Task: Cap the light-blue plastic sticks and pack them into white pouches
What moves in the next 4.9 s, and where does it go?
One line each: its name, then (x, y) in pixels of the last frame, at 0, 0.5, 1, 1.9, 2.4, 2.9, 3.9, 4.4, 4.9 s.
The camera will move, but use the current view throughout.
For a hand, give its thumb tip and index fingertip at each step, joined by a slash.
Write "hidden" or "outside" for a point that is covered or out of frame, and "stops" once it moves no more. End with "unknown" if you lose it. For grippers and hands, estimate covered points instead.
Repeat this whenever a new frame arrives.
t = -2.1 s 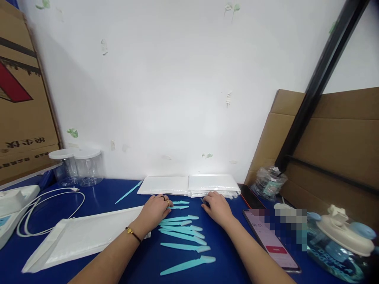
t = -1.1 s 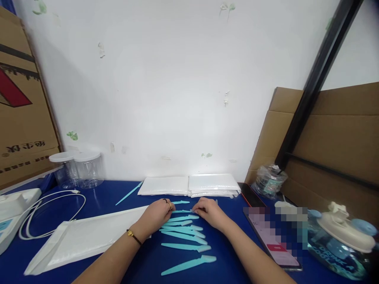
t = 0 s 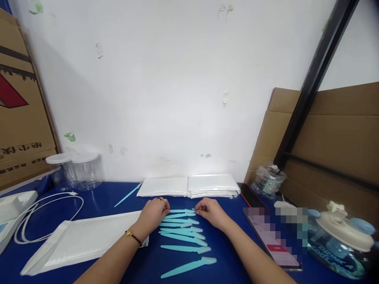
white padded pouch: (88, 239) (88, 239) (88, 239) (88, 239) (88, 239) (88, 239) (141, 202) (160, 205) (186, 211)
bunch of light-blue sticks: (183, 234) (183, 234) (187, 235) (192, 259) (193, 255) (204, 276) (214, 210) (222, 213) (231, 216)
left hand: (167, 210)/(167, 213) (170, 212)/(171, 215) (185, 260)/(184, 213) (195, 269)/(195, 254) (215, 247)/(209, 253) outside (144, 183)/(152, 184) (150, 186)/(162, 189) (158, 191)/(153, 194)
right hand: (199, 212)/(196, 212) (198, 213)/(194, 212) (197, 264)/(186, 212) (204, 268)/(195, 253) (179, 236)/(175, 235) outside (202, 209)/(203, 219) unknown

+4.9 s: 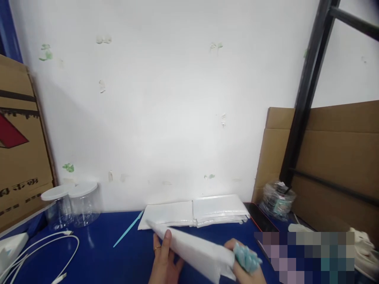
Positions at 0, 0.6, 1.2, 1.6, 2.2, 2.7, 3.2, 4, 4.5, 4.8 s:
white padded pouch: (194, 250) (194, 250) (203, 241) (200, 242) (198, 242) (198, 243) (203, 238) (201, 262) (216, 193) (212, 202)
bunch of light-blue sticks: (247, 258) (265, 245) (242, 203) (230, 214) (221, 212) hidden hidden hidden hidden hidden
left hand: (163, 228)/(156, 229) (200, 262)/(191, 220) (213, 254)/(196, 222) (210, 251)/(190, 221) (208, 251)/(188, 221) (210, 251)/(187, 220) (215, 259)/(191, 224) (199, 279)/(201, 282) (152, 250)/(143, 231) (155, 248)/(145, 230)
right hand: (225, 252)/(225, 253) (247, 232)/(241, 224) (240, 180)/(227, 192) (223, 195)/(218, 213) (208, 199)/(207, 216) (199, 218)/(196, 204) (209, 269)/(207, 208) outside/(207, 270) (234, 189)/(235, 195) (223, 194)/(224, 185)

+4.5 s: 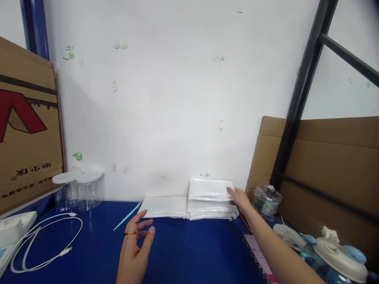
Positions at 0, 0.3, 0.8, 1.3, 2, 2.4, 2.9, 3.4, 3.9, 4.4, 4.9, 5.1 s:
white padded pouch: (210, 190) (206, 198) (212, 196) stops
white padded pouch: (165, 205) (165, 205) (163, 203) (157, 235) (169, 236) (174, 230) (160, 216) (143, 200) (96, 254) stops
bunch of light-blue sticks: hidden hidden hidden hidden hidden (207, 248) (198, 243) (197, 248) (200, 250) (200, 250) (203, 250) (204, 251)
light-blue plastic stick: hidden hidden hidden hidden hidden hidden hidden (172, 259) (172, 259) (174, 263) outside outside
left hand: (151, 227)/(143, 213) (154, 226)/(146, 213) (158, 230)/(158, 226) (145, 222)/(146, 213) (163, 220)/(157, 210) (173, 215)/(162, 203) (160, 202)/(154, 193) (151, 185)/(145, 174) (134, 250)/(138, 225) (166, 265)/(168, 263) outside/(193, 277) outside/(205, 246)
right hand: (227, 187)/(227, 192) (217, 191)/(218, 183) (182, 210)/(180, 212) (202, 229)/(191, 222) (202, 237)/(204, 233) (203, 272)/(199, 223) (196, 251)/(192, 240) (197, 258)/(194, 244) (221, 231)/(214, 228) (218, 236)/(209, 233) (214, 238)/(207, 230) (213, 239)/(206, 228)

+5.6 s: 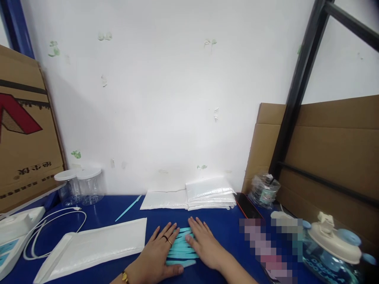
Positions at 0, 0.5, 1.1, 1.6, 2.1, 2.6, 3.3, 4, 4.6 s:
light-blue plastic stick: (181, 264) (170, 262) stops
light-blue plastic stick: hidden (185, 223) (173, 215) stops
left hand: (181, 267)/(182, 230) (176, 227)/(176, 227) (172, 235)/(172, 232) (172, 223)/(172, 224) (171, 222)/(173, 221) (180, 234)/(178, 236) (178, 237)/(177, 233) (163, 234)/(163, 230) (169, 239)/(168, 239)
right hand: (188, 235)/(189, 218) (196, 225)/(197, 222) (203, 220)/(201, 220) (200, 218)/(201, 222) (208, 216)/(208, 217) (199, 235)/(199, 231) (202, 242)/(203, 236) (213, 232)/(213, 229) (203, 242)/(205, 241)

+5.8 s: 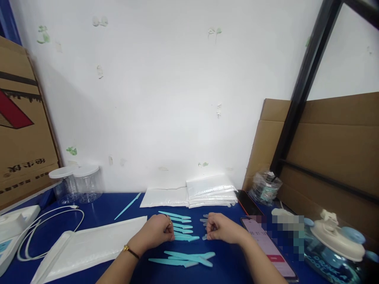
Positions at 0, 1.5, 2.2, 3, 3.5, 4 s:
light-blue plastic stick: (173, 262) (173, 262) (174, 273) (170, 238) (175, 228) (177, 232)
left hand: (173, 239)/(172, 240) (179, 257)/(179, 251) outside/(173, 264) (173, 243)/(170, 241) (179, 227)/(174, 233) (180, 228)/(179, 245)
right hand: (209, 240)/(209, 236) (202, 264)/(203, 258) (203, 266)/(202, 258) (209, 235)/(209, 230) (200, 222)/(199, 225) (201, 221)/(198, 220)

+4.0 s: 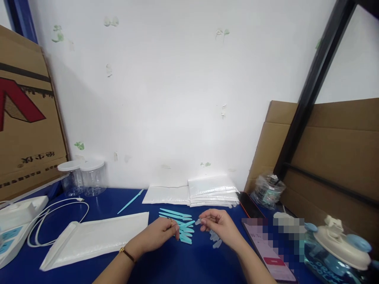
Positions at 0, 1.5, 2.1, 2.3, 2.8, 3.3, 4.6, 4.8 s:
bunch of light-blue sticks: (181, 224) (185, 228) stops
light-blue plastic stick: (179, 227) (189, 265) stops
light-blue plastic stick: hidden hidden (182, 214) (184, 213) (187, 214) (192, 253) (188, 254) (188, 254)
small translucent cap: hidden hidden (206, 210) (203, 211) (199, 213) (203, 260) stops
left hand: (181, 224)/(180, 242) (190, 233)/(186, 216) (177, 214)/(176, 215) (179, 213)/(178, 215) (180, 214)/(180, 215) (185, 249)/(185, 247) (177, 215)/(177, 216) (179, 216)/(179, 217)
right hand: (202, 219)/(199, 218) (211, 210)/(208, 204) (209, 210)/(209, 212) (206, 209)/(204, 211) (202, 212)/(200, 212) (208, 213)/(207, 214) (203, 213)/(203, 212) (202, 210)/(202, 214)

